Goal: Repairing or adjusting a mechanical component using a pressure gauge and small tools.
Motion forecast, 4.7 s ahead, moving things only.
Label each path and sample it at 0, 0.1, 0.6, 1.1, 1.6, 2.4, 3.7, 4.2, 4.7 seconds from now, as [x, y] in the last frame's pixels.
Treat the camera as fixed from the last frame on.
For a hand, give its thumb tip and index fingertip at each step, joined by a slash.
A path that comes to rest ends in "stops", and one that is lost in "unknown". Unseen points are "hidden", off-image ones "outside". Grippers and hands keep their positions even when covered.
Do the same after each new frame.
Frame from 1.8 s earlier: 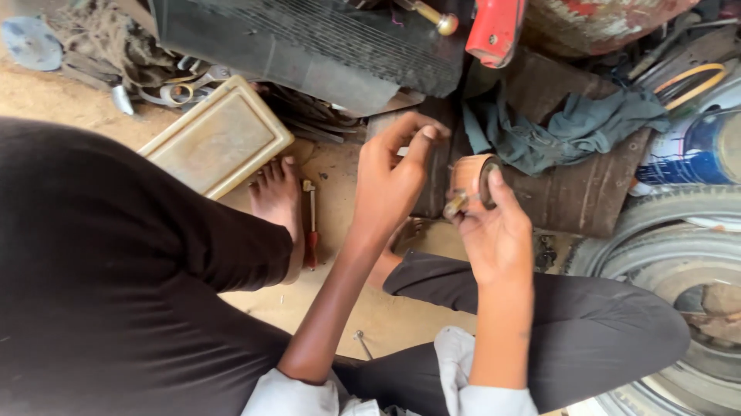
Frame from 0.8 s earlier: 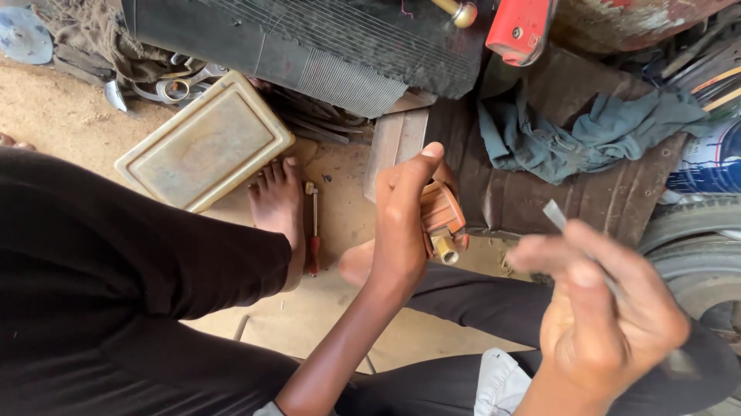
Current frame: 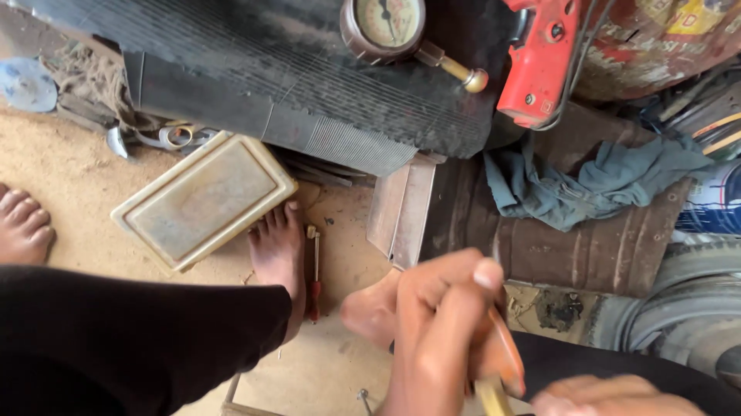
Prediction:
orange pressure gauge with brass stem: [492, 347] [473, 332] [446, 311] [421, 300] [403, 286] [408, 273] [419, 260] [416, 262] [413, 257]
thin bent metal rod: [537, 411] outside outside outside [542, 384] [546, 389] [534, 358] [554, 343] [552, 321]
left hand: [476, 284]/[478, 288] [470, 258]/[471, 312] [441, 246]/[431, 299] [424, 245]/[408, 294] [397, 240]/[389, 283] [424, 238]/[406, 282] [443, 246]/[419, 265] [448, 247]/[410, 251] [444, 241]/[409, 246]
right hand: [614, 398]/[611, 378] outside/[550, 413] [513, 384]/[510, 369] [474, 356]/[486, 352] [508, 365]/[497, 342] [510, 370]/[495, 339] [488, 327]/[481, 313] [501, 315]/[497, 303] [511, 307]/[494, 288]

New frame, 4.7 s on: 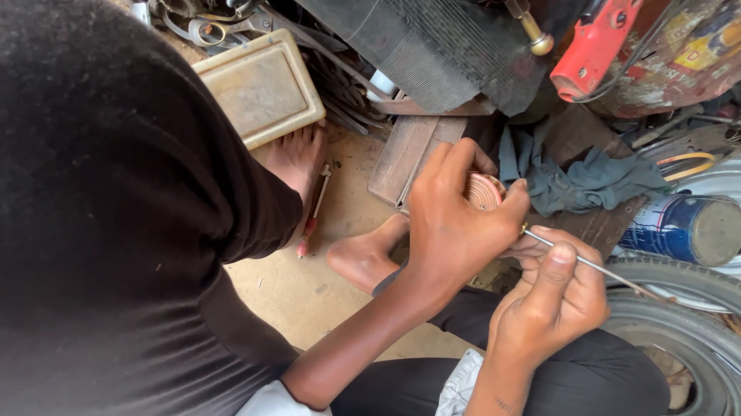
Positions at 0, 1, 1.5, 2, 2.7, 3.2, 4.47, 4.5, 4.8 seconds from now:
orange pressure gauge with brass stem: [484, 193] [473, 190] [469, 188] [469, 186] [471, 186] [479, 200] [462, 187] stops
thin bent metal rod: [600, 268] [577, 272] [572, 262] [577, 260] [580, 257] [567, 261] [564, 254] [562, 256] [559, 248]
left hand: [519, 184]/[483, 182] [497, 174]/[477, 183] [497, 175]/[477, 187] [495, 171]/[474, 181] [493, 172]/[474, 177] [504, 195]/[484, 201] [485, 175]/[463, 180] stops
right hand: [568, 250]/[542, 239] [538, 243]/[523, 233] [542, 242]/[521, 231] [532, 230]/[517, 235] [538, 225]/[517, 230] [717, 355]/[600, 304] [644, 281]/[613, 253] [644, 280]/[617, 250] [697, 344]/[627, 266]

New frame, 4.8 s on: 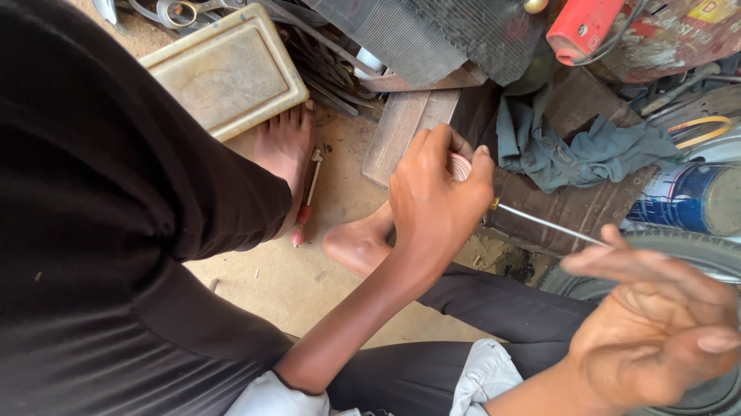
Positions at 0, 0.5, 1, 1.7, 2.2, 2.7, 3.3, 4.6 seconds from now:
orange pressure gauge with brass stem: [460, 168] [459, 165] [463, 166] [456, 168] [466, 178] [483, 196] [473, 165] [505, 178]
thin bent metal rod: [570, 232] [581, 216] [589, 225] [580, 232] [558, 243] [557, 257] [629, 243] hidden
left hand: [484, 152]/[463, 163] [483, 147]/[461, 159] [486, 146]/[463, 157] [473, 141]/[455, 162] [469, 144]/[465, 168] [490, 163]/[481, 186] [498, 164]/[473, 157] [487, 107]/[481, 107]
right hand: [726, 336]/[645, 250] [681, 277]/[614, 246] [650, 246]/[596, 239] [643, 247]/[597, 239] [614, 265]/[584, 251] [588, 283]/[570, 260] [703, 294]/[668, 268] [487, 177]/[508, 165]

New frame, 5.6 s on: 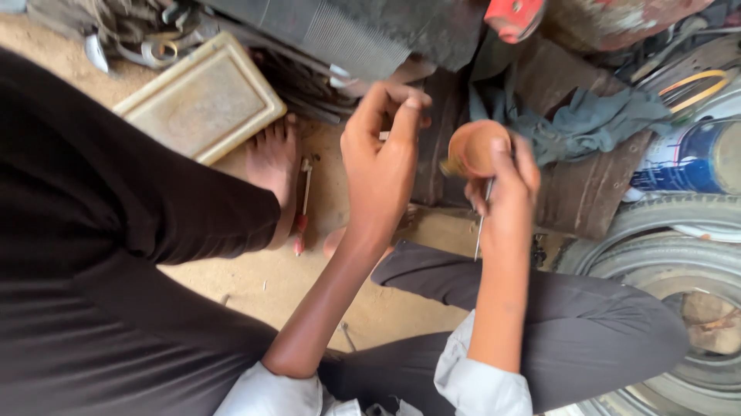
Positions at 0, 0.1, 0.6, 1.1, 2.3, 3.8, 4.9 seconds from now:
orange pressure gauge with brass stem: [478, 150] [480, 164] [486, 170] [469, 207] [470, 190] [461, 179] [465, 181]
thin bent metal rod: [484, 214] [473, 251] [495, 254] [528, 227] [601, 233] [609, 215] [582, 235]
left hand: [410, 103]/[416, 110] [421, 116]/[441, 102] [496, 173]/[511, 154] [490, 225]/[500, 194] [502, 185]/[475, 184] [472, 167]/[457, 158] [470, 172]/[457, 161]
right hand: [500, 141]/[484, 133] [515, 152]/[473, 165] [528, 160]/[496, 178] [676, 215]/[613, 216] [543, 214]/[550, 202] [615, 219]/[585, 192] [564, 218]/[524, 206]

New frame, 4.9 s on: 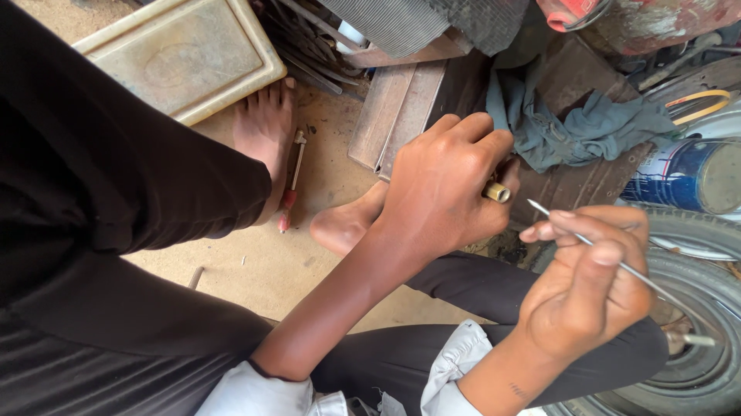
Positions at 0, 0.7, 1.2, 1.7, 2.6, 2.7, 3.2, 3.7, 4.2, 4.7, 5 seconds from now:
orange pressure gauge with brass stem: [494, 187] [493, 187] [498, 178] [498, 184] [491, 177] [492, 173] [495, 173] [486, 195] [497, 192] [505, 208] [508, 213]
thin bent metal rod: [625, 267] [590, 265] [585, 263] [595, 220] [593, 226] [592, 230] [607, 226] [614, 220] [636, 276] [615, 292] [613, 296]
left hand: [502, 179]/[490, 164] [492, 177]/[481, 160] [502, 183]/[476, 159] [504, 197]/[496, 149] [491, 181]/[472, 166] [502, 183]/[474, 162] [509, 192]/[503, 148] [498, 205]/[491, 180] [508, 208]/[504, 186] [518, 228]/[507, 208] [516, 233]/[506, 213]
right hand: [613, 248]/[559, 224] [542, 215]/[530, 215] [556, 206]/[530, 202] [574, 196]/[526, 200] [539, 177]/[520, 180] [543, 178]/[530, 168] [585, 198]/[547, 199] [542, 198]/[519, 215] [626, 259]/[586, 253] [584, 268]/[563, 249] [574, 271]/[557, 248]

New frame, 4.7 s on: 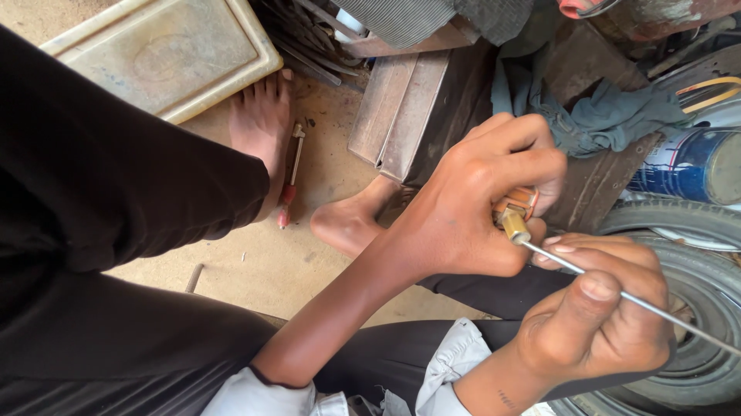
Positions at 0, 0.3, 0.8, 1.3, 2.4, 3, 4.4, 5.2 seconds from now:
orange pressure gauge with brass stem: [515, 208] [518, 213] [519, 219] [520, 218] [522, 215] [512, 196] [526, 192] [533, 187]
thin bent metal rod: [632, 298] [630, 303] [628, 302] [626, 312] [637, 304] [618, 303] [591, 297] [604, 299]
left hand: [528, 228]/[518, 208] [526, 233]/[517, 213] [543, 264]/[525, 221] [549, 267]/[525, 222] [551, 272]/[521, 227] [540, 227]/[522, 200] [543, 203]/[530, 175] [531, 201]/[532, 156]
right hand: [601, 273]/[576, 251] [590, 276]/[569, 250] [590, 281]/[565, 258] [590, 283]/[569, 256] [594, 279]/[568, 258] [567, 258]/[561, 228] [577, 236]/[583, 212] [592, 211]/[592, 204]

